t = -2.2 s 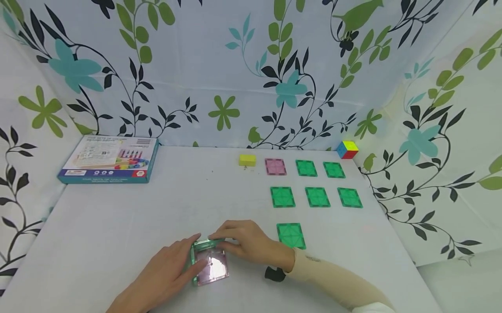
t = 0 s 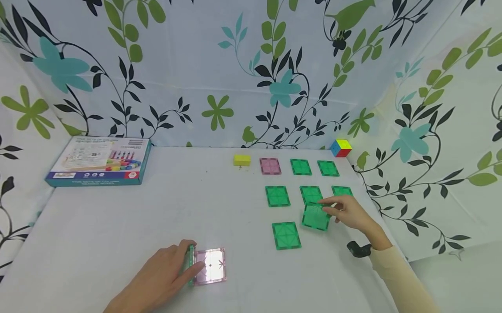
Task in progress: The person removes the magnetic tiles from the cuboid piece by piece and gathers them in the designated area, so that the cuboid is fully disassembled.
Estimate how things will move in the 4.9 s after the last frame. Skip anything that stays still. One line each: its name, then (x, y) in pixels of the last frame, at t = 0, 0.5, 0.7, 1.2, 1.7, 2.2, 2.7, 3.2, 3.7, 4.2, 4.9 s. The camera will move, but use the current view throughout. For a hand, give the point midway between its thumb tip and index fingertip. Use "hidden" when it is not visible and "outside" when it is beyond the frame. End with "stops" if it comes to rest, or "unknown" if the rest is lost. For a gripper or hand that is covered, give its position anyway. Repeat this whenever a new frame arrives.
green square magnetic tile: (316, 217) (324, 228) stops
pink square magnetic tile: (209, 266) (209, 266) (209, 266) (209, 266) (209, 266) (209, 266) (211, 269) (214, 267) (258, 229) (334, 214) (357, 230)
left hand: (197, 256) (197, 256) (197, 257) (197, 256) (197, 256) (196, 255) (197, 268) (193, 269) stops
right hand: (316, 207) (321, 218) (321, 219) (317, 232) (294, 223) (210, 264) (204, 269) (207, 266) (249, 228) (324, 213) (347, 230)

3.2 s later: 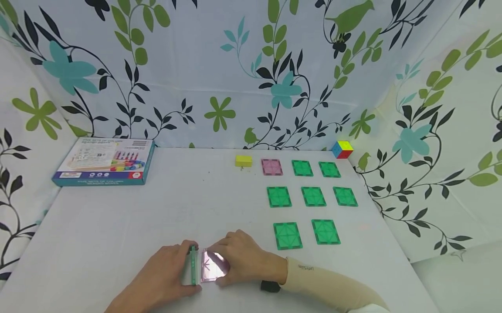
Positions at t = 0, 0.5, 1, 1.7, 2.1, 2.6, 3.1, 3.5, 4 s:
pink square magnetic tile: (216, 264) (259, 228) (335, 214) (358, 229) stops
green square magnetic tile: (193, 265) (192, 264) (193, 264) (192, 263) (193, 263) (194, 263) (203, 259) (207, 255) (210, 253)
left hand: (195, 268) (194, 267) (194, 267) (194, 266) (194, 266) (195, 267) (205, 257) (209, 253) (209, 252)
right hand: (209, 265) (250, 228) (325, 213) (348, 231) (353, 232) (326, 214) (233, 233) (207, 253) (207, 249)

